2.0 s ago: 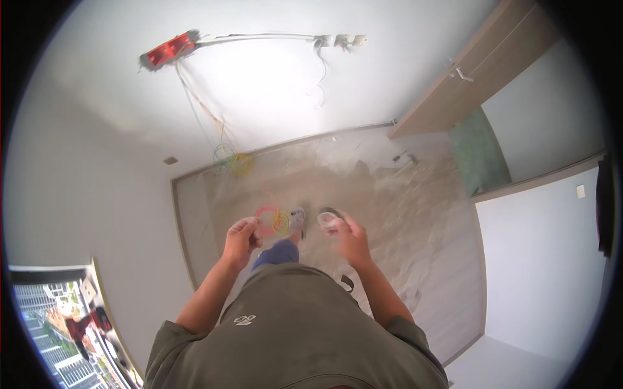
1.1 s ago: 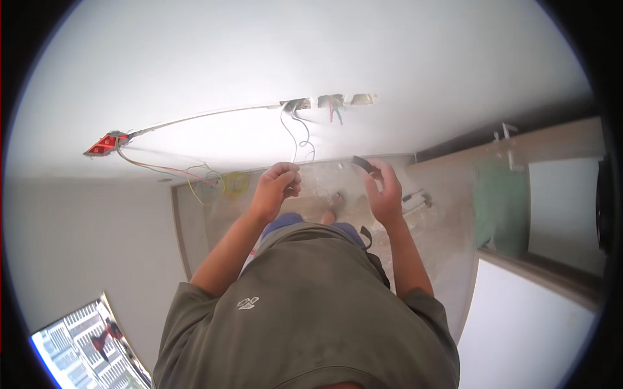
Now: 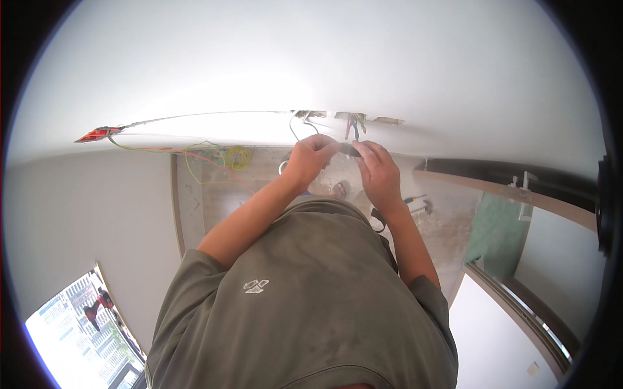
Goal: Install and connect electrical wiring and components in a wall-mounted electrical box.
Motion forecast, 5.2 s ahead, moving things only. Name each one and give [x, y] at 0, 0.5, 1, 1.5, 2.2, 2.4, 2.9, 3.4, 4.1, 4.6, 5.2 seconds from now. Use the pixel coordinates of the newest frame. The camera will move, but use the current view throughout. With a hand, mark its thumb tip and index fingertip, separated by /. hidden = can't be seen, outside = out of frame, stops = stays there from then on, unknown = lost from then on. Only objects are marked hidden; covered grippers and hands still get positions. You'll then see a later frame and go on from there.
black electrical tape roll: [349, 150] [352, 137] [349, 135] [350, 139] [332, 144] [324, 138] [330, 141] [331, 133] [331, 131] [333, 128] [346, 129]
left hand: [337, 145]/[336, 150] [341, 131]/[343, 135] [343, 131]/[344, 134] [338, 127]/[339, 131] [329, 144]/[333, 145] [323, 141]/[326, 140] [328, 150]/[327, 144] [327, 140]/[327, 132] [325, 138]/[329, 130] [328, 130]/[330, 126] [333, 123]/[341, 130]
right hand: [359, 159]/[358, 143] [359, 147]/[362, 135] [359, 143]/[363, 132] [352, 149]/[354, 138] [339, 152]/[345, 146] [346, 147]/[350, 139] [347, 154]/[347, 146] [337, 158]/[342, 143] [330, 161]/[346, 134] [337, 158]/[343, 134] [352, 152]/[359, 134]

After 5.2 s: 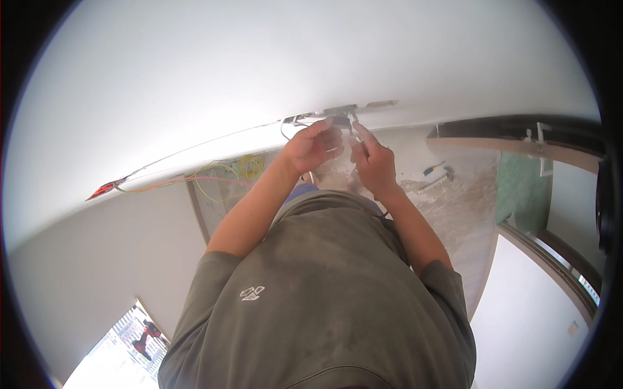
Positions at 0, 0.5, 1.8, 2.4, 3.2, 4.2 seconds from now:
black electrical tape roll: [340, 122] [340, 125] [324, 139] [322, 128] [341, 133] [324, 132]
left hand: [325, 119]/[335, 123] [327, 118]/[335, 124] [326, 123]/[327, 127] [314, 137]/[314, 131] [327, 129]/[326, 121] [326, 142]/[327, 140]
right hand: [351, 144]/[354, 123] [343, 135]/[348, 117] [333, 137]/[328, 144] [330, 134]/[326, 139] [344, 144]/[348, 130] [333, 150]/[335, 158]

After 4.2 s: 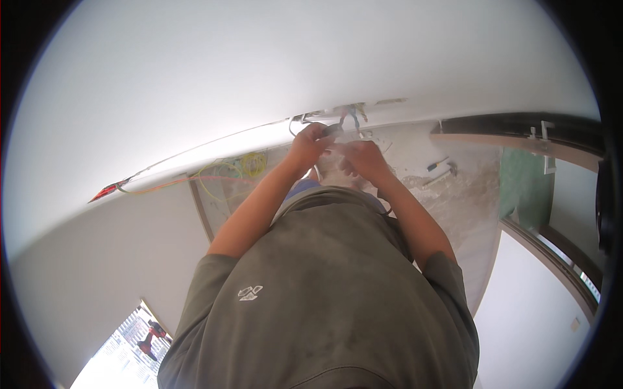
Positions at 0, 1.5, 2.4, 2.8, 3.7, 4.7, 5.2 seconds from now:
black electrical tape roll: [331, 129] [355, 140] [335, 122] [341, 119] [353, 134] [332, 121] [332, 121]
left hand: [334, 139]/[334, 137] [340, 130]/[342, 127] [328, 126]/[332, 118] [338, 126]/[349, 126] [346, 125]/[344, 122] [346, 128]/[328, 120] [345, 128]/[326, 120]
right hand: [341, 147]/[342, 155] [355, 150]/[354, 151] [344, 132]/[343, 117] [346, 124]/[352, 116] [347, 139]/[344, 142] [356, 137]/[366, 131] [356, 131]/[364, 133]

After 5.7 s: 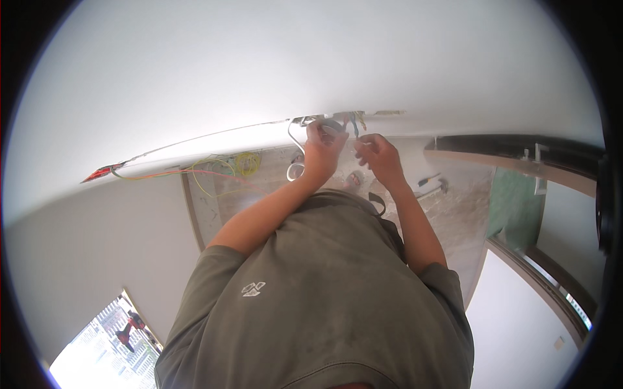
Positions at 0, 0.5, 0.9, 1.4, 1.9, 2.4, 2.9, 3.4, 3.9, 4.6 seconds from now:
black electrical tape roll: [331, 126] [332, 125] [341, 127] [351, 128] [342, 143] [325, 129] [326, 128] [344, 127] [349, 131] [341, 138]
left hand: [343, 135]/[325, 122] [340, 136]/[326, 119] [338, 136]/[349, 136] [339, 123]/[342, 134] [335, 132]/[323, 131] [326, 136]/[327, 129] [324, 134]/[324, 126] [336, 134]/[336, 122] [337, 122]/[342, 139] [338, 123]/[334, 137]
right hand: [360, 141]/[359, 145] [338, 135]/[344, 123] [349, 133]/[352, 124] [356, 140]/[366, 131] [337, 151]/[346, 159] [336, 135]/[329, 147] [340, 136]/[332, 145] [351, 144]/[359, 128] [350, 141]/[361, 128] [337, 142]/[346, 149]

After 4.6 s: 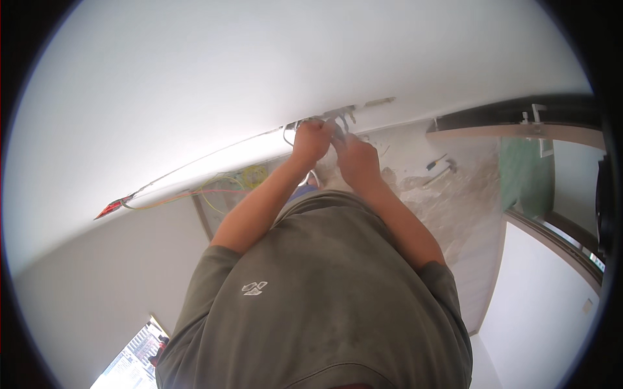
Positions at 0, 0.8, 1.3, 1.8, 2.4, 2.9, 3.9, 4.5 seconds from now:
black electrical tape roll: [337, 136] [314, 129] [336, 130] [341, 141] [319, 133] [345, 131] [322, 146] [334, 150]
left hand: [332, 122]/[331, 137] [317, 137]/[317, 131] [323, 128]/[329, 127] [333, 131]/[339, 128] [318, 140]/[315, 133] [330, 124]/[345, 130] [322, 130]/[315, 135] [322, 134]/[310, 139]
right hand: [334, 141]/[344, 146] [328, 148]/[324, 153] [337, 140]/[344, 134] [342, 150]/[344, 153] [341, 148]/[339, 134] [343, 140]/[352, 133] [327, 129]/[314, 143] [323, 143]/[326, 150]

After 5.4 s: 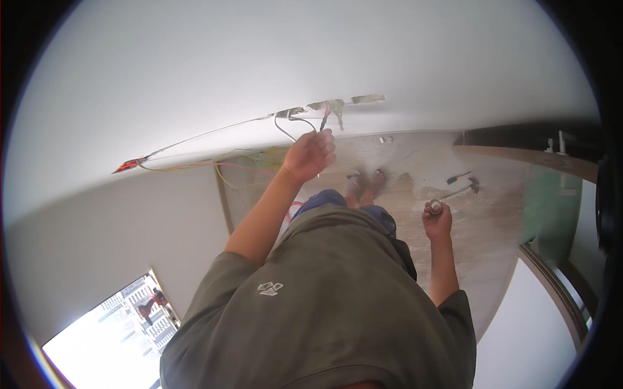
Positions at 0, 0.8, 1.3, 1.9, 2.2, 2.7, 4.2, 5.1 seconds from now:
black electrical tape roll: [435, 207] [442, 263] [451, 260] [445, 249] [441, 250] [439, 248] [368, 184] [341, 164]
left hand: [314, 134]/[328, 134] [330, 126]/[336, 128] [320, 114]/[330, 126] [350, 125]/[337, 127] [339, 128]/[324, 128] [330, 127]/[331, 128] [354, 187]/[365, 172] [339, 175]/[341, 163]
right hand: [442, 202]/[436, 206] [453, 258]/[443, 257] [460, 255]/[451, 253] [454, 244]/[446, 244] [451, 246]/[443, 248] [448, 245]/[440, 246] [386, 174]/[372, 182] [357, 171]/[359, 168]

